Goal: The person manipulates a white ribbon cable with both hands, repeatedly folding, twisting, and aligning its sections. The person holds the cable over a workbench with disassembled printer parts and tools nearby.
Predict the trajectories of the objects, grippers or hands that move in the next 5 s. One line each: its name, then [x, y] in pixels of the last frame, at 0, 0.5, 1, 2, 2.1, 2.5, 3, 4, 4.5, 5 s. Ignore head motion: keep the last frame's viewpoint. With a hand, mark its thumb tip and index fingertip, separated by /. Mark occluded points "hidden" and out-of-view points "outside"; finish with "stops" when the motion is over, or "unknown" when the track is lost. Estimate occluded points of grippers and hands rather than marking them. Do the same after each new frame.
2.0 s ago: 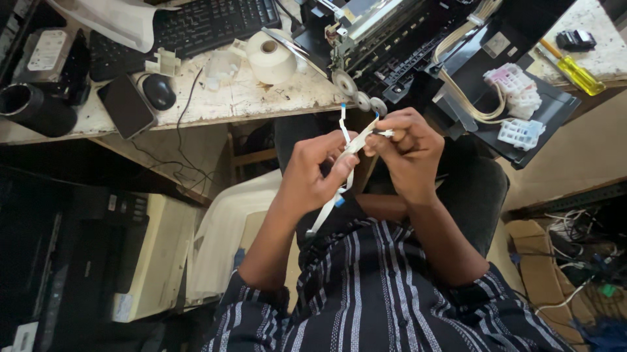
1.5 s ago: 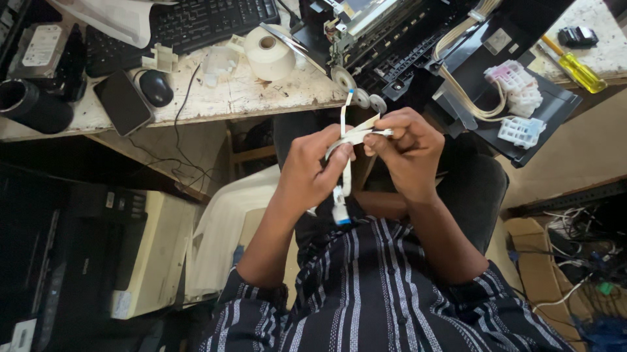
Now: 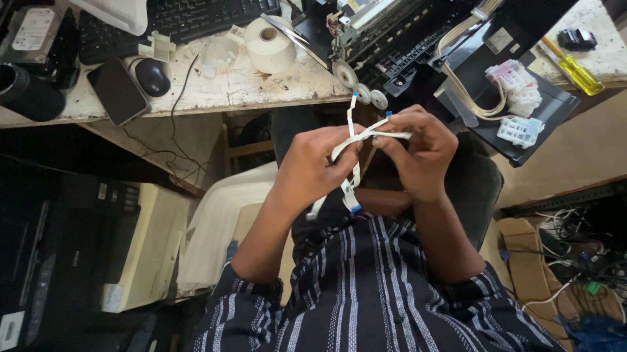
bundle of white ribbon cables with blue tips: [355, 140] [355, 142] [357, 145] [345, 122] [346, 125] [354, 132] [357, 131] [356, 125] [360, 128] [356, 136]
left hand: [357, 145]/[363, 127] [353, 149]/[358, 133] [356, 152]/[359, 139] [339, 120]/[342, 107] [341, 122]/[344, 109] [347, 127]/[351, 116] [351, 128]/[356, 116] [351, 131]/[350, 112] [352, 131]/[356, 116] [359, 144]/[362, 121]
right hand: [378, 136]/[390, 120] [374, 142]/[381, 129] [376, 137]/[381, 130] [376, 140]/[376, 133] [375, 136]/[376, 129] [377, 125]/[379, 120] [377, 126]/[381, 123] [369, 131]/[375, 126] [366, 138]/[380, 130] [367, 137]/[379, 125]

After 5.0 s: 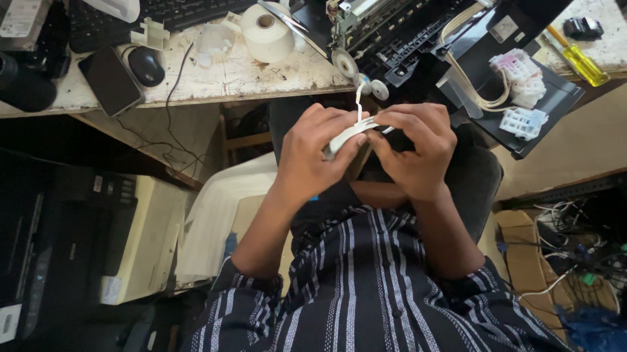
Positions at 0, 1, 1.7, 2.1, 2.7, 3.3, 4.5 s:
left hand: [360, 137]/[363, 113] [362, 133]/[357, 111] [362, 138]/[362, 122] [355, 133]/[355, 122] [361, 136]/[351, 130] [369, 141]/[355, 124] [362, 132]/[351, 125]
right hand: [368, 130]/[381, 117] [368, 130]/[377, 120] [371, 128]/[382, 123] [379, 125]/[386, 119] [369, 130]/[380, 127] stops

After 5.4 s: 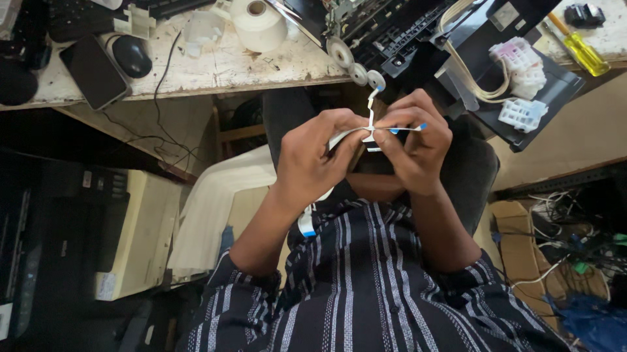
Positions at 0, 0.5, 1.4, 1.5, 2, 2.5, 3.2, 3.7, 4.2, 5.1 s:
bundle of white ribbon cables with blue tips: [368, 130] [370, 135] [371, 141] [371, 142] [368, 143] [367, 140] [371, 145] [373, 148] [376, 150] [371, 142]
left hand: [364, 132]/[356, 117] [367, 134]/[357, 120] [367, 136]/[360, 128] [365, 135]/[359, 126] [361, 135]/[357, 117] [360, 134]/[350, 114] [364, 140]/[360, 125] [367, 144]/[363, 131] [371, 145]/[363, 126] [365, 138]/[357, 120]
right hand: [375, 132]/[381, 124] [378, 132]/[380, 127] [378, 129]/[377, 126] [377, 130]/[376, 128] [371, 134]/[377, 127] [370, 134]/[377, 125] [382, 135]/[403, 121] [384, 133]/[408, 117] [392, 118]/[409, 112] [390, 119]/[416, 108]

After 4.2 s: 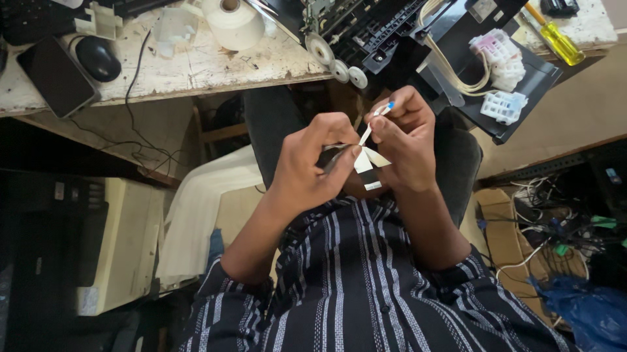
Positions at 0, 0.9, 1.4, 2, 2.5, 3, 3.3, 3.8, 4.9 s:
left hand: [356, 146]/[347, 127] [350, 138]/[341, 120] [350, 141]/[346, 131] [353, 140]/[340, 120] [355, 139]/[347, 111] [355, 144]/[356, 136] stops
right hand: [376, 117]/[393, 110] [374, 117]/[400, 106] [369, 121]/[391, 108] [368, 128]/[398, 116] [372, 134]/[407, 125] [373, 132]/[411, 128] [372, 129]/[410, 125] [372, 122]/[401, 116] [385, 117]/[399, 113]

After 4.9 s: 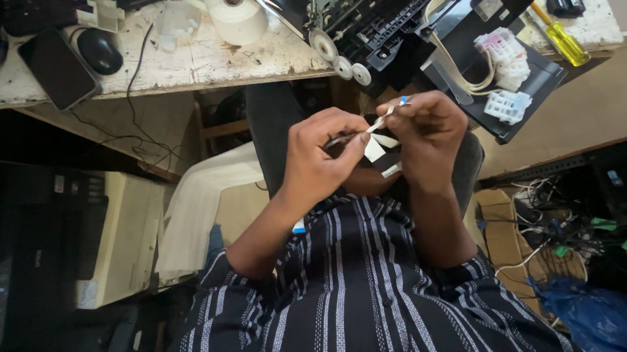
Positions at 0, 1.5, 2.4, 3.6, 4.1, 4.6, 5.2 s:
right hand: [390, 114]/[404, 110] [379, 125]/[410, 123] [378, 131]/[381, 123] [382, 119]/[389, 112] [381, 118]/[390, 114] [377, 120]/[385, 115] [375, 118]/[386, 114]

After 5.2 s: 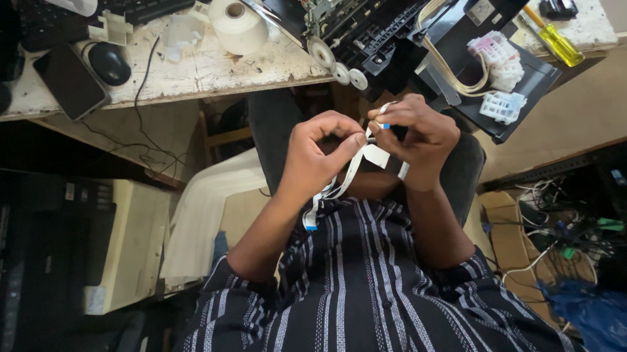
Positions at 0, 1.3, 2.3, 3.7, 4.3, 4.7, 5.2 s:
bundle of white ribbon cables with blue tips: [365, 149] [367, 154] [365, 150] [375, 142] [376, 145] [378, 145] [382, 148]
left hand: [360, 138]/[360, 135] [368, 143]/[372, 138] [361, 136]/[369, 139] [368, 139]/[366, 132] [369, 141]/[365, 138] [371, 141]/[368, 135] [376, 146]/[372, 138]
right hand: [371, 121]/[382, 117] [375, 126]/[384, 119] [384, 122]/[387, 116] [385, 117]/[400, 116] [379, 126]/[376, 117] [381, 134]/[383, 124] [384, 138]/[398, 112]

